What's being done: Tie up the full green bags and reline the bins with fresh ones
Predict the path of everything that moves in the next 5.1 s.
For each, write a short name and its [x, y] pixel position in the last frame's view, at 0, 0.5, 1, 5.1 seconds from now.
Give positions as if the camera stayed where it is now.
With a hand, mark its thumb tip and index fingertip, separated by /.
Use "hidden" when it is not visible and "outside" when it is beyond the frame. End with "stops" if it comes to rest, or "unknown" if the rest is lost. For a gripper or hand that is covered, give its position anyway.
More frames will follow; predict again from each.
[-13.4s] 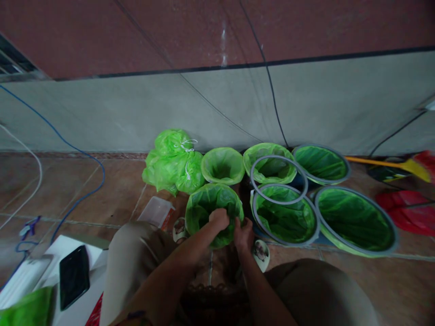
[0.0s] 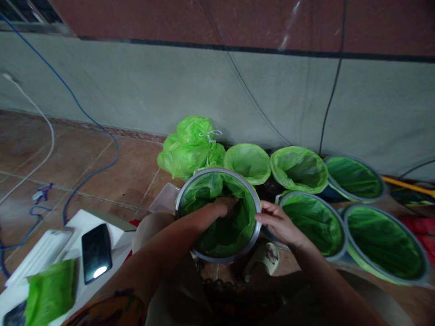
blue-grey bin with green liner: [218, 216] [222, 212] [237, 205] [235, 215]
grey plastic bin ring: [218, 215] [222, 211] [236, 199] [235, 215]
right hand: [254, 217]/[254, 216] [256, 210]/[258, 211] [257, 204]/[264, 211] [263, 222]/[264, 224]

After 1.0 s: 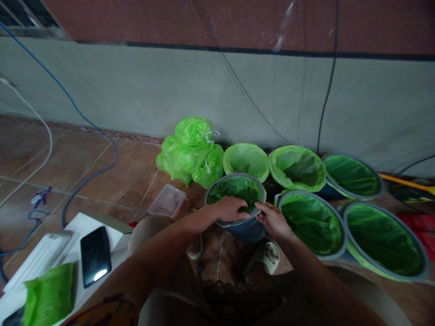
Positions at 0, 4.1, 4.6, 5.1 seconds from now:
blue-grey bin with green liner: [236, 205] [234, 215] stops
grey plastic bin ring: [235, 199] [234, 215] stops
left hand: [249, 217]/[246, 210] [213, 197]/[213, 198] [214, 198]/[214, 197] unknown
right hand: [255, 203]/[263, 211] [262, 222]/[263, 223] stops

